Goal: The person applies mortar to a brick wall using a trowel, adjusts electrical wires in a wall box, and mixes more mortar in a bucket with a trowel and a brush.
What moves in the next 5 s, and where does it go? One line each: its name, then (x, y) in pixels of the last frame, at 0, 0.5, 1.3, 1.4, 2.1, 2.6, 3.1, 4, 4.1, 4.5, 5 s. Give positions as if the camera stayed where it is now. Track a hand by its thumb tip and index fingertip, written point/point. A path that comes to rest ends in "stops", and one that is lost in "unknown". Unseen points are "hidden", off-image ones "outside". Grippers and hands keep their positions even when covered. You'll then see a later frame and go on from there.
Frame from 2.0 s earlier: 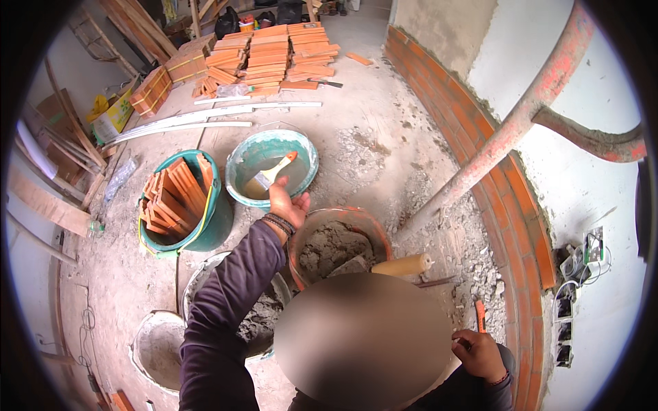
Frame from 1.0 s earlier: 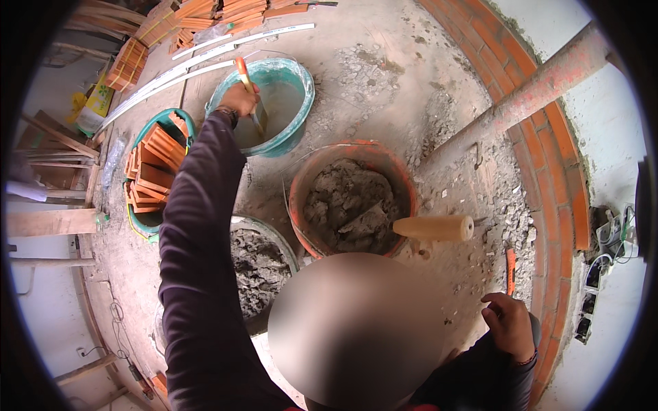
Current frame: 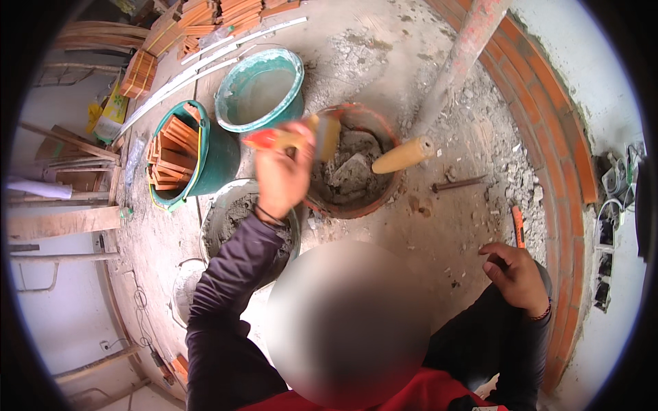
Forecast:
paintbrush with red-tipped handle: (298, 138) (255, 93) (292, 140) (273, 122) (256, 102) (228, 126) stops
trowel with wooden handle: (372, 167) (372, 167) (372, 167) (372, 167) (369, 163) (381, 133) (385, 112) (363, 152) (361, 155) (357, 116) (348, 115)
orange mortar bucket: (347, 160) (347, 160) (347, 160) (347, 160) (347, 160) (347, 160) (356, 171) stops
left hand: (305, 130)/(304, 131) (261, 86)/(257, 87) (301, 135)/(298, 128) (297, 126)/(295, 122) (250, 75)/(236, 79) (345, 222)/(354, 221) (355, 219)/(363, 217) (363, 217)/(371, 220) stops
right hand: (488, 266)/(488, 254) (496, 285)/(499, 269) (477, 253)/(476, 241) (482, 253)/(481, 241) (400, 172)/(398, 159) (401, 139)/(410, 132) (421, 114)/(422, 110) (375, 142)/(371, 138) (397, 166)/(395, 161) (388, 113)/(387, 111) (389, 117)/(384, 114)

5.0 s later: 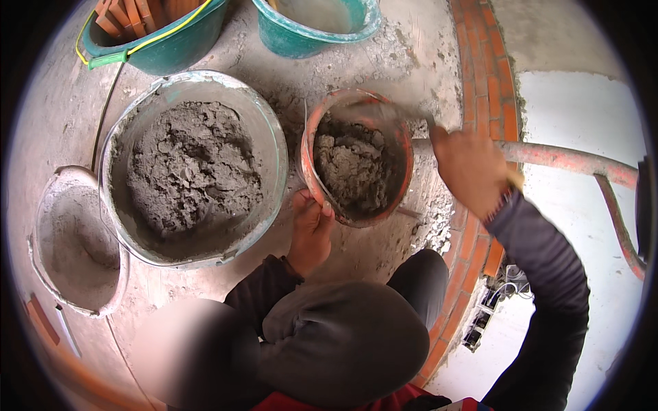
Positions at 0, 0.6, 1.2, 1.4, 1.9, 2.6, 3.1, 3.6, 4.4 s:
trowel with wooden handle: (413, 112) (421, 130) (433, 126) (419, 144) (390, 201) (388, 200) (428, 230) (409, 183) (380, 197)
right hand: (447, 146)/(443, 140) (438, 160)/(436, 154) (451, 164)/(453, 161) (441, 173)/(444, 172) (391, 228)/(395, 225) (422, 204)/(415, 216) (463, 240)/(465, 253) (428, 193)/(440, 189) (384, 211)/(384, 202)

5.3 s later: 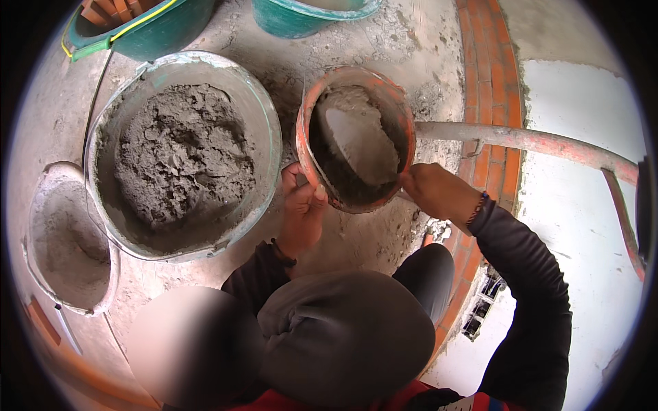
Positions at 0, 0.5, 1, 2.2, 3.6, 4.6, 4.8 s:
trowel with wooden handle: (391, 173) (387, 182) (389, 179) (380, 183) (403, 152) (396, 182) (378, 196)
left hand: (326, 194)/(326, 200) (329, 196)/(330, 200) (329, 197)/(331, 202) (324, 198)/(326, 201) (328, 195)/(335, 189) (323, 198)/(329, 185) (324, 197)/(326, 184)
right hand: (406, 178)/(417, 185) (400, 185)/(420, 193) (408, 180)/(433, 191) (387, 195)/(389, 189) (415, 161)/(414, 169) (411, 192)/(411, 183) (387, 199)/(392, 208)

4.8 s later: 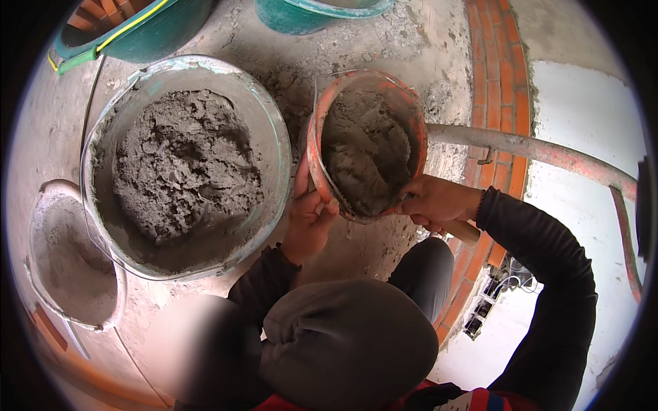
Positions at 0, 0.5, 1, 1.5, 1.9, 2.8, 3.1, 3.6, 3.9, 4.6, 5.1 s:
trowel with wooden handle: (392, 203) (433, 179) (438, 174) (398, 172) (466, 137) (395, 215) (444, 220) (436, 204) (415, 202) (428, 157) (431, 164)
left hand: (336, 206)/(339, 190) (334, 206)/(339, 194) (335, 200)/(341, 183) (337, 200)/(342, 181) (336, 206)/(340, 182) (340, 212)/(341, 204) (337, 209)/(340, 200) (337, 205)/(342, 194) stops
right hand: (401, 208)/(405, 216) (463, 186)/(466, 211) (455, 187)/(451, 200) (418, 178)/(419, 191) (491, 148)/(490, 142) (422, 212)/(430, 227) (468, 199)/(477, 232) (449, 201)/(462, 212) (429, 203)/(446, 203) (445, 166)/(455, 182) (444, 183)/(439, 190)

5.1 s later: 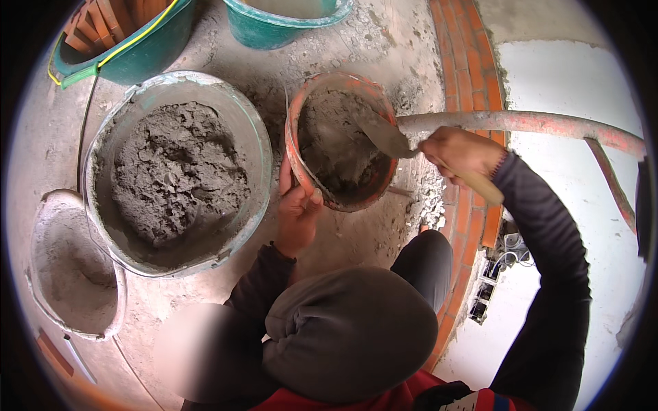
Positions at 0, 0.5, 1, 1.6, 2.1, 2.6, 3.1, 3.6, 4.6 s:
trowel with wooden handle: (403, 149) (420, 151) (377, 187) (423, 129) (403, 160) (392, 141) (411, 90) (416, 114) (388, 181)
right hand: (418, 165)/(415, 173) (442, 166)/(446, 163) (389, 195)/(391, 185) (427, 173)/(434, 169) (418, 163)/(428, 167) (408, 152)/(425, 169) (423, 112)/(430, 109) (444, 150)/(442, 144) (408, 191)/(406, 184)

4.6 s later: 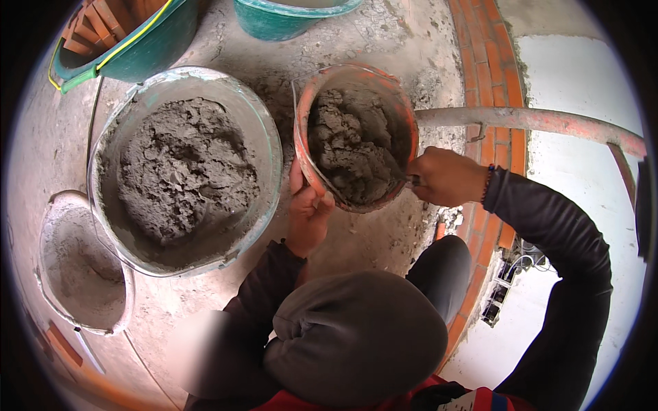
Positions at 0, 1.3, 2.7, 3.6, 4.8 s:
trowel with wooden handle: (404, 179) (418, 142) (446, 146) (394, 213) (157, 302)
orange mortar bucket: (356, 139) (352, 138) (352, 125) stops
small white cement bucket: (85, 263) (85, 263) (85, 263) (83, 285) (116, 350)
left hand: (332, 197)/(334, 194) (327, 195)/(329, 192) (82, 339)/(91, 317) (75, 329)/(70, 309) (126, 376)/(122, 374)
right hand: (424, 190)/(423, 182) (433, 146)/(449, 167) (450, 179)/(454, 175) (402, 242)/(397, 253) (175, 302)/(181, 296)

